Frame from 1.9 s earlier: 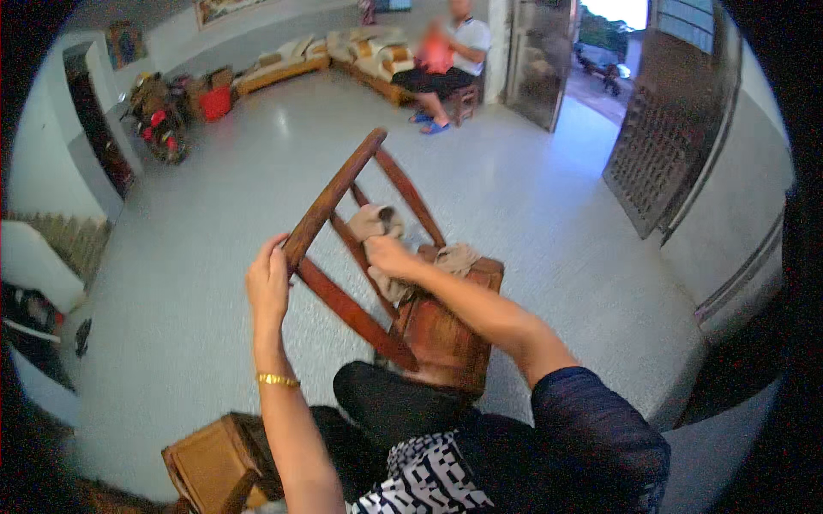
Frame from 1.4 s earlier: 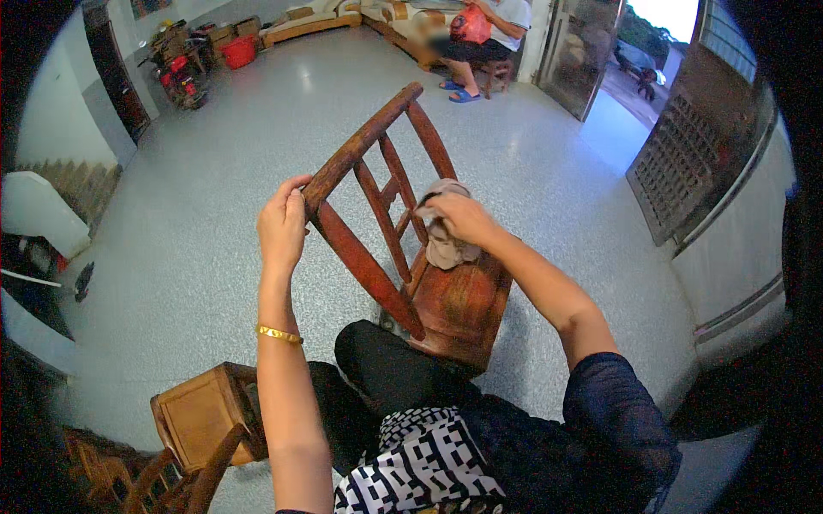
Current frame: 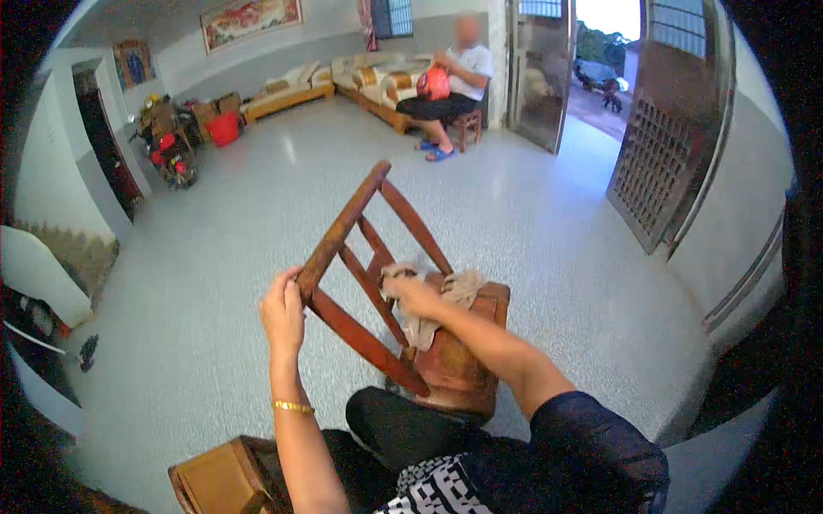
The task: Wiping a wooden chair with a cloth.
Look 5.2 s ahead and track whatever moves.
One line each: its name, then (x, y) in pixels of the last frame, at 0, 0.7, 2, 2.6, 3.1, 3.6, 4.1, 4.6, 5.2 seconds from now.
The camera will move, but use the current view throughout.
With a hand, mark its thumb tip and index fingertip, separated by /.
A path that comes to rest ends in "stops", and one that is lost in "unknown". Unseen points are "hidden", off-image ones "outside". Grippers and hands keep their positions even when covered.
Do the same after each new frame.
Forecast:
dark reddish-brown wooden chair: (404, 321) (386, 323) (401, 323) (394, 319) (392, 320) (390, 324) (395, 318) (398, 320) (405, 310)
beige cloth: (424, 306) (416, 281) (466, 316) (444, 312) (442, 314) (449, 325) (448, 318) (448, 328) (447, 319)
left hand: (290, 281)/(300, 270) (280, 281)/(289, 273) (279, 289)/(288, 278) (281, 289)/(290, 280) (279, 294)/(289, 284) (280, 282)/(290, 273) (274, 280)/(284, 270) (276, 283)/(287, 273) (277, 287)/(289, 277)
right hand: (399, 294)/(387, 287) (399, 251)/(389, 240) (470, 288)/(460, 267) (413, 321)/(415, 291) (413, 328)/(413, 295) (436, 354)/(418, 342) (406, 332)/(397, 321) (427, 363)/(406, 346) (421, 306)/(415, 287)

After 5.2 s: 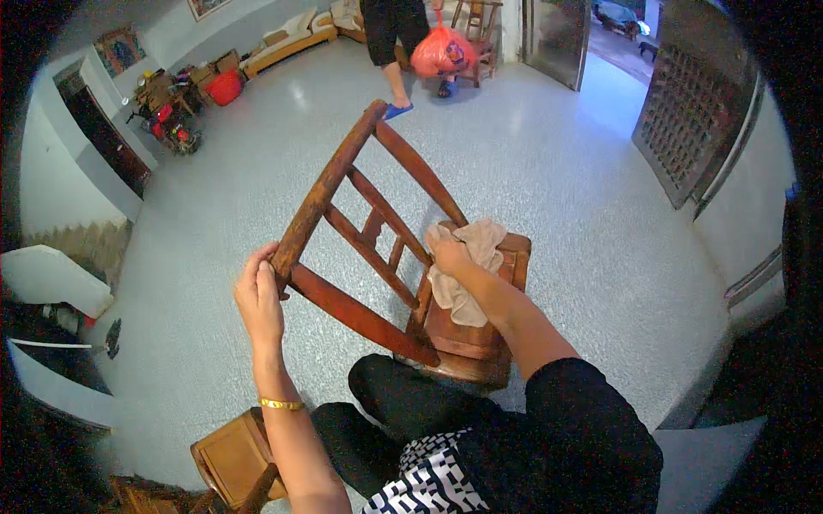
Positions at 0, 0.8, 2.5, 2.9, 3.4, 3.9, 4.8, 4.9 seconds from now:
dark reddish-brown wooden chair: (411, 275) (407, 284) (389, 272) (392, 282) (403, 291) (410, 284) stops
beige cloth: (465, 270) (454, 260) (423, 201) (445, 246) (449, 282) (471, 275) (447, 257) (443, 254)
left hand: (262, 260)/(276, 245) (303, 240)/(287, 222) (305, 261)/(279, 249) (304, 261)/(277, 248) (296, 256)/(272, 246) (300, 257)/(274, 245) (285, 272)/(264, 282) (286, 276)/(268, 287)
right hand: (437, 256)/(431, 235) (472, 244)/(448, 225) (405, 128)/(395, 141) (469, 223)/(471, 218) (472, 295)/(480, 290) (497, 255)/(512, 230) (418, 284)/(415, 263) (423, 290)/(419, 267)

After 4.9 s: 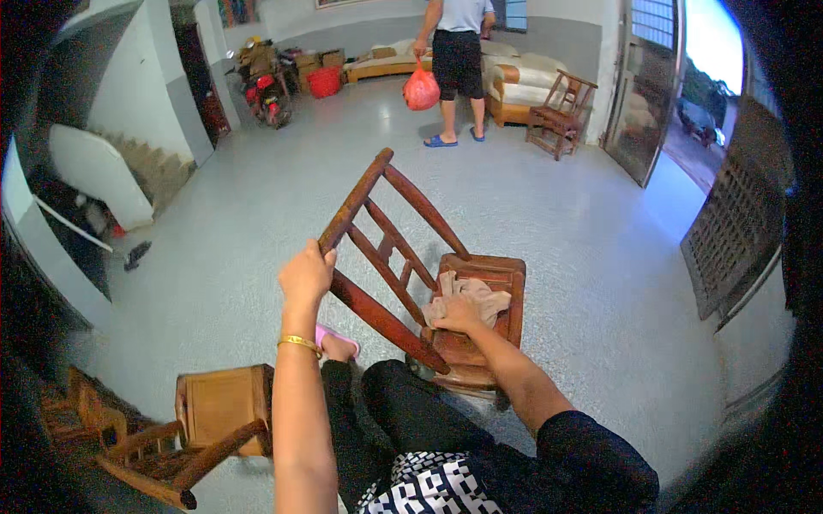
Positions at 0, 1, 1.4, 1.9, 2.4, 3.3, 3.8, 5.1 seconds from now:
dark reddish-brown wooden chair: (424, 298) (434, 324) (449, 324) (450, 313) (443, 308) (431, 288) (430, 292) (440, 292)
beige cloth: (471, 298) (481, 252) (332, 258) (353, 208) (329, 255) (418, 172) (456, 238) (520, 364)
left hand: (336, 251)/(318, 253) (413, 301)/(366, 259) (413, 263)/(406, 254) (412, 274)/(411, 277) (415, 287)/(404, 282) (399, 303)/(394, 305) (402, 299)/(396, 299) (415, 309)/(405, 288)
right hand: (441, 320)/(446, 301) (522, 218)/(495, 208) (330, 241)/(342, 217) (354, 203)/(367, 180) (335, 249)/(343, 224) (396, 169)/(392, 167) (466, 252)/(465, 253) (531, 384)/(541, 354)

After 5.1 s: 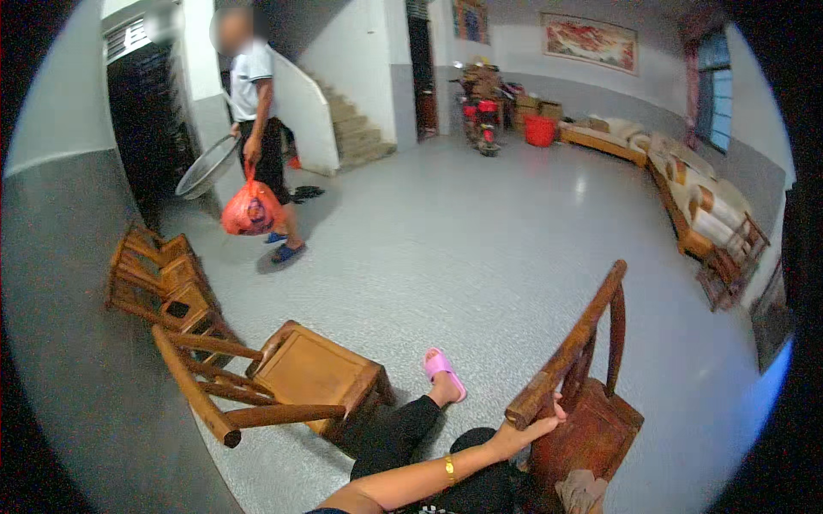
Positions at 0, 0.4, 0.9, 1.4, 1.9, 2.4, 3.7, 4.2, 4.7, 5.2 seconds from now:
dark reddish-brown wooden chair: (576, 411) (570, 406) (570, 406) (570, 406) (574, 400) (569, 389) (567, 390) (563, 397) (549, 393) (543, 409)
beige cloth: (581, 492) (577, 478) (577, 467) (567, 468) (574, 446) (593, 414) (586, 388) (571, 422) (574, 441) (570, 433)
left hand: (555, 422)/(555, 398) (286, 265)/(296, 224) outside (571, 376)/(593, 340) (571, 363)/(587, 335) (572, 346)/(584, 325) (554, 343)/(570, 325) (546, 325)/(571, 325) (531, 341)/(555, 332) (538, 389)/(543, 383)
right hand: (577, 513)/(602, 492) (577, 503)/(592, 494) (559, 481)/(575, 468) (559, 486)/(576, 473) (571, 434)/(583, 430) (585, 379)/(589, 384) (572, 359)/(573, 362) (578, 410)/(577, 416) (576, 445)/(583, 446) (577, 429)/(586, 428)

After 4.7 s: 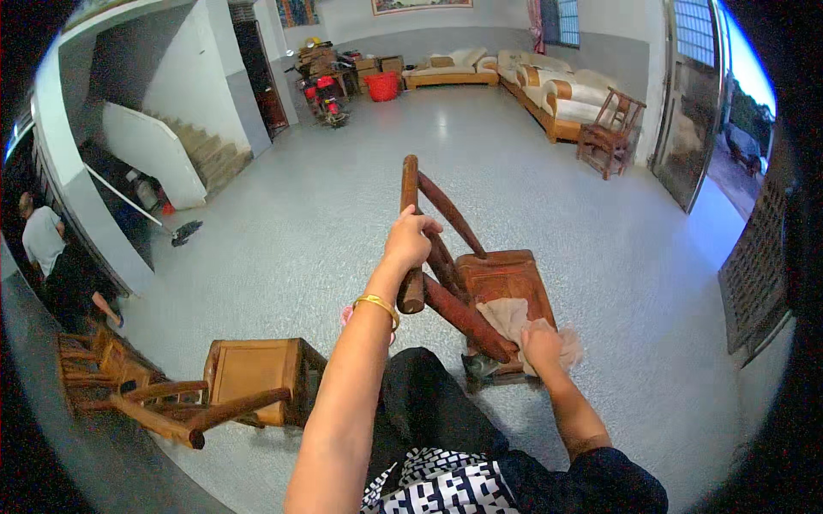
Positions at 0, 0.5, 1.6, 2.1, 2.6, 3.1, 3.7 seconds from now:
dark reddish-brown wooden chair: (465, 288) (460, 298) (456, 284) (441, 278) (435, 268) (455, 286) (445, 293)
beige cloth: (521, 326) (514, 322) (479, 276) (481, 292) (502, 319) (488, 309) (485, 321)
left hand: (419, 245)/(438, 229) (436, 274)/(441, 269) (432, 302)/(439, 319) (444, 311)/(446, 308) (441, 308)/(442, 307) (428, 309)/(429, 320) (408, 306)/(411, 313)
right hand: (524, 329)/(533, 327) (519, 316)/(528, 312) (465, 261)/(474, 245) (485, 282)/(496, 269) (502, 293)/(510, 283) (479, 282)/(488, 259) (475, 302)/(491, 288)

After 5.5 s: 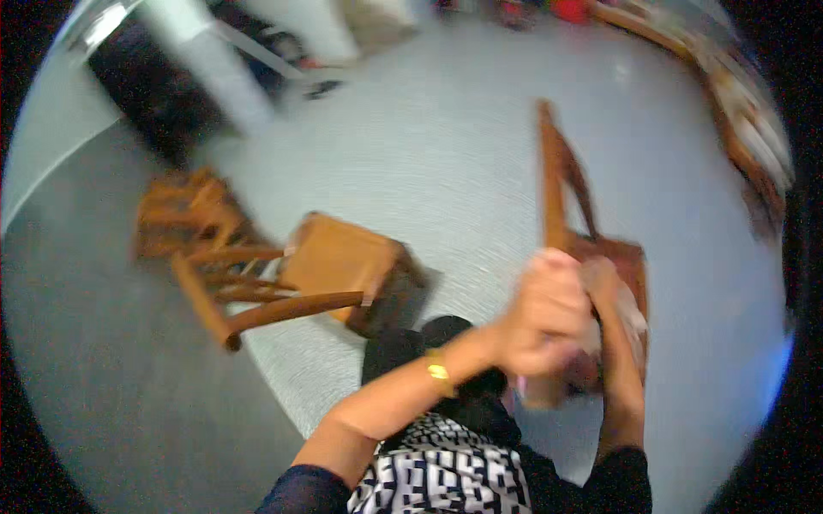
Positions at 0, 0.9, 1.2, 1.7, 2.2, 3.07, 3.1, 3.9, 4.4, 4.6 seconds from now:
dark reddish-brown wooden chair: (581, 257) (575, 309) (595, 334) (589, 328) (594, 317) (614, 306) (615, 307) (606, 296) (587, 298) (582, 301)
beige cloth: (615, 321) (600, 335) (613, 337) (616, 353) (598, 330) (595, 291) (595, 293) (596, 270) (630, 270) (629, 282)
left hand: (571, 349)/(563, 340) (545, 326)/(540, 325) (551, 332)/(546, 323) (547, 329)/(542, 321) (552, 340)/(545, 329) (551, 347)/(541, 330) (554, 346)/(542, 330) (524, 333)/(518, 316) (530, 321)/(522, 310) (535, 316)/(526, 310)
right hand: (582, 277)/(585, 271) (576, 322)/(575, 323) (664, 310)/(664, 311) (631, 388)/(632, 398) (602, 332)/(603, 338) (607, 293)/(606, 304) (605, 301)/(604, 313) (582, 263)/(574, 269) (606, 281)/(610, 279) (604, 309)/(611, 304)

